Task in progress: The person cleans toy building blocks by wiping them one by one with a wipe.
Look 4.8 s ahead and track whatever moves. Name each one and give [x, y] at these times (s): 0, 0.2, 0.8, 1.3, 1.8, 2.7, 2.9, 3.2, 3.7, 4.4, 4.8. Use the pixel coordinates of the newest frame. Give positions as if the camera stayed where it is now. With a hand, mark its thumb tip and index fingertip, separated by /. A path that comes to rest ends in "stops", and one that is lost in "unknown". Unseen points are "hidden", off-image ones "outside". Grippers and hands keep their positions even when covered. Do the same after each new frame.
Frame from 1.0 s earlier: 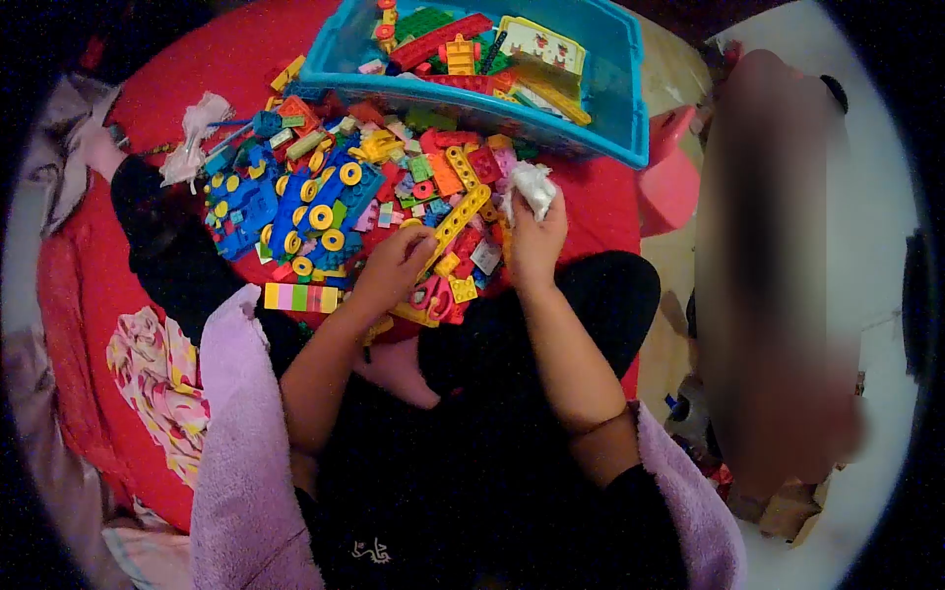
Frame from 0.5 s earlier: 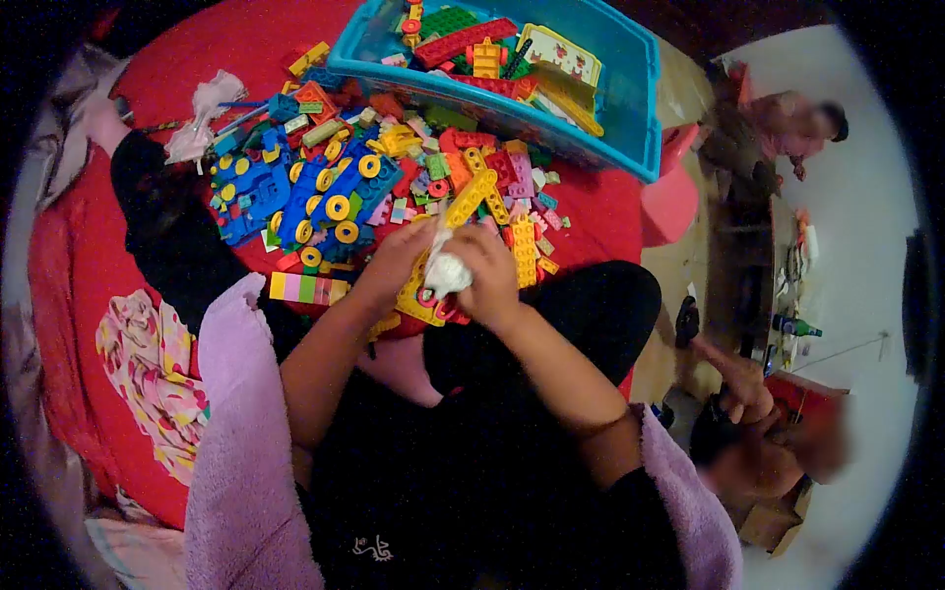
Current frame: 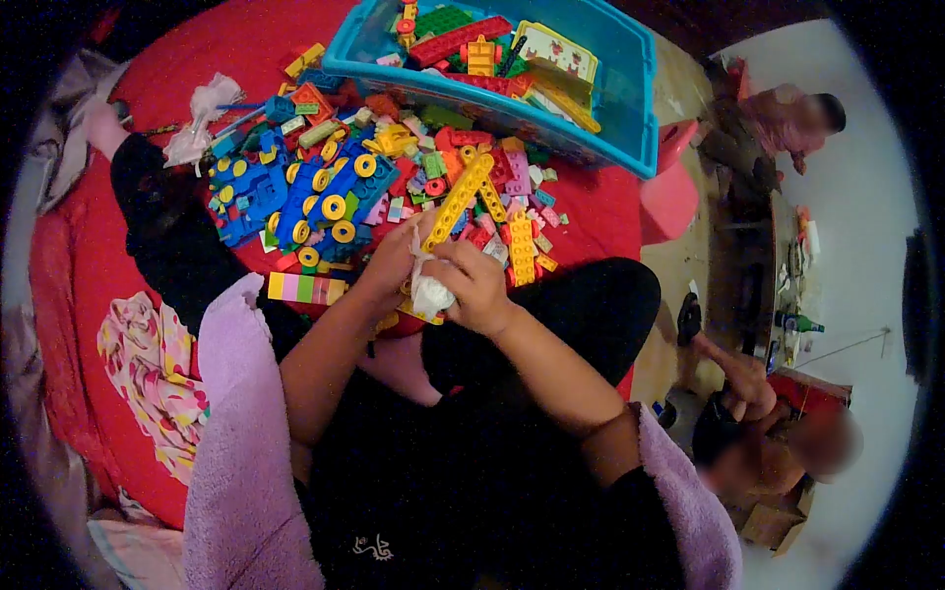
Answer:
long yellow toy beam with holes: [443, 229] [448, 252] [431, 232] [456, 257] [439, 233] [447, 237] [455, 255] [458, 251] [448, 248] [452, 256] [445, 241]
crumpled white wipe: [431, 292] [488, 221] [414, 316] [502, 211] [419, 310] [447, 269] [512, 205] [539, 189] [462, 223] [502, 199] [410, 301]
left hand: [430, 214]/[448, 214] [440, 232]/[458, 233] [423, 225]/[438, 213] [448, 235]/[465, 238] [427, 224]/[441, 218] [430, 226]/[446, 225] [457, 246]/[468, 254] [445, 237]/[464, 248] [436, 235]/[452, 245] [444, 240]/[459, 255] [427, 233]/[440, 243]
right hand: [433, 284]/[428, 268] [488, 221]/[492, 200] [421, 320]/[405, 300] [503, 217]/[507, 194] [423, 316]/[408, 292] [446, 271]/[442, 243] [503, 209]/[509, 189] [521, 197]/[532, 179] [467, 237]/[462, 223] [497, 202]/[504, 193] [417, 311]/[408, 303]

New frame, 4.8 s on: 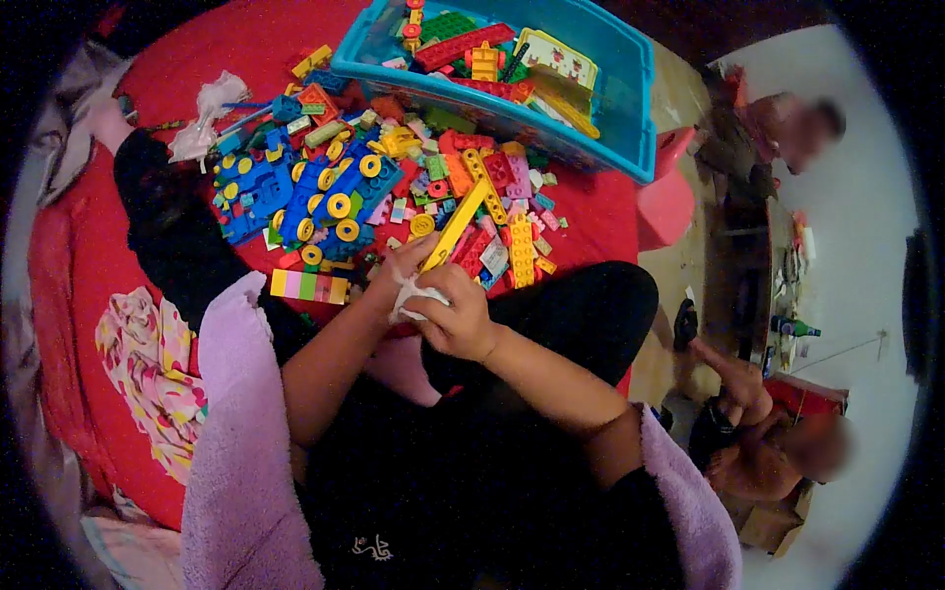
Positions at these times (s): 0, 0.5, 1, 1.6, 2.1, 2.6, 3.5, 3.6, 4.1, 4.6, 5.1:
long yellow toy beam with holes: [447, 240] [460, 250] [452, 231] [460, 252] [451, 250] [448, 258] [439, 240] [439, 239] [440, 239] [446, 245] [449, 263]
crumpled white wipe: [413, 298] [504, 202] [428, 261] [534, 205] [462, 229] [476, 210] [431, 263] [416, 283] [443, 235] [452, 234] [481, 210]
left hand: [430, 233]/[443, 243] [445, 238]/[460, 252] [431, 230]/[447, 239] [458, 243]/[475, 252] [439, 239]/[459, 246] [441, 239]/[460, 252] [429, 231]/[449, 241] [430, 229]/[448, 239] [430, 233]/[449, 237] [435, 228]/[450, 242] [442, 235]/[456, 247]
right hand: [420, 308]/[412, 300] [498, 208]/[503, 200] [434, 286]/[428, 275] [538, 194]/[535, 192] [465, 246]/[468, 233] [478, 221]/[485, 213] [438, 274]/[438, 262] [428, 296]/[423, 283] [450, 254]/[449, 244] [458, 247]/[458, 237] [478, 218]/[487, 210]

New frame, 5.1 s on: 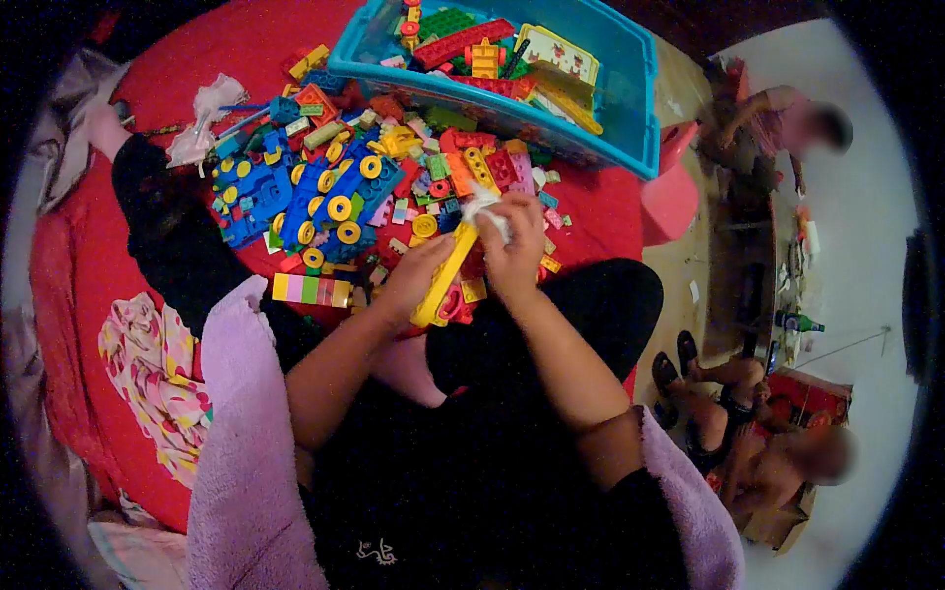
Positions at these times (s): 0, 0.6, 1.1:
crumpled white wipe: [484, 211] [480, 216] [409, 305]
right hand: [481, 219]/[490, 211] [478, 233]/[479, 223] [425, 328]/[413, 320]

